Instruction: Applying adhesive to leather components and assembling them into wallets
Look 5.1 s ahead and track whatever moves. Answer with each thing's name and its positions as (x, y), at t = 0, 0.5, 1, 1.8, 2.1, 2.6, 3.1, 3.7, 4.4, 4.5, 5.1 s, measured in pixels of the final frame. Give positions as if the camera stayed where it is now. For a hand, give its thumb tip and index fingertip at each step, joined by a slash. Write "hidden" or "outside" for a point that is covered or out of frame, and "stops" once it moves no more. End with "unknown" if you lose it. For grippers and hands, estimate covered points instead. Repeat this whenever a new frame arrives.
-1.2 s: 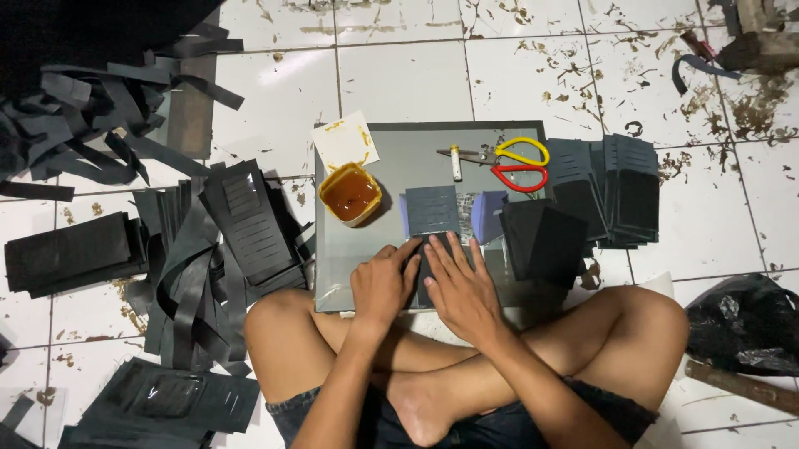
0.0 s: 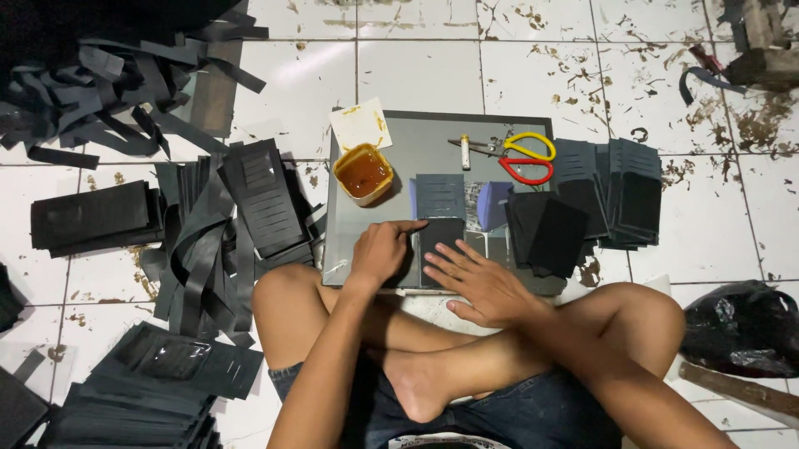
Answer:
left hand: (399, 237)/(423, 229) (400, 236)/(424, 230) (407, 240)/(426, 231) (440, 250)/(452, 212) (443, 248)/(449, 213) (450, 240)/(446, 212) (461, 218)/(449, 216) (458, 214)/(448, 215) stops
right hand: (448, 305)/(424, 271) (440, 282)/(423, 248) (451, 302)/(431, 274) (463, 264)/(459, 241) (468, 286)/(455, 255) (462, 281)/(449, 252) (460, 303)/(442, 280) (457, 309)/(442, 291) (486, 307)/(498, 270) (485, 309)/(501, 269) (496, 306)/(496, 271)

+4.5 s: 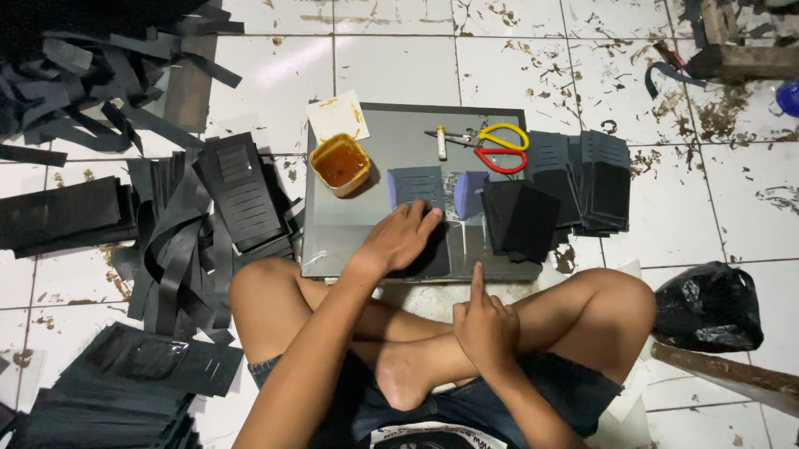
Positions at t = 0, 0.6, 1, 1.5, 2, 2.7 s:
left hand: (435, 215)/(426, 214) (435, 209)/(427, 213) (437, 210)/(429, 214) (437, 207)/(429, 212) (409, 239)/(412, 226) (389, 266)/(381, 249)
right hand: (467, 304)/(481, 264) (477, 301)/(476, 265) (474, 306)/(467, 270) (466, 314)/(457, 286) (461, 305)/(471, 269) (456, 267)/(472, 240)

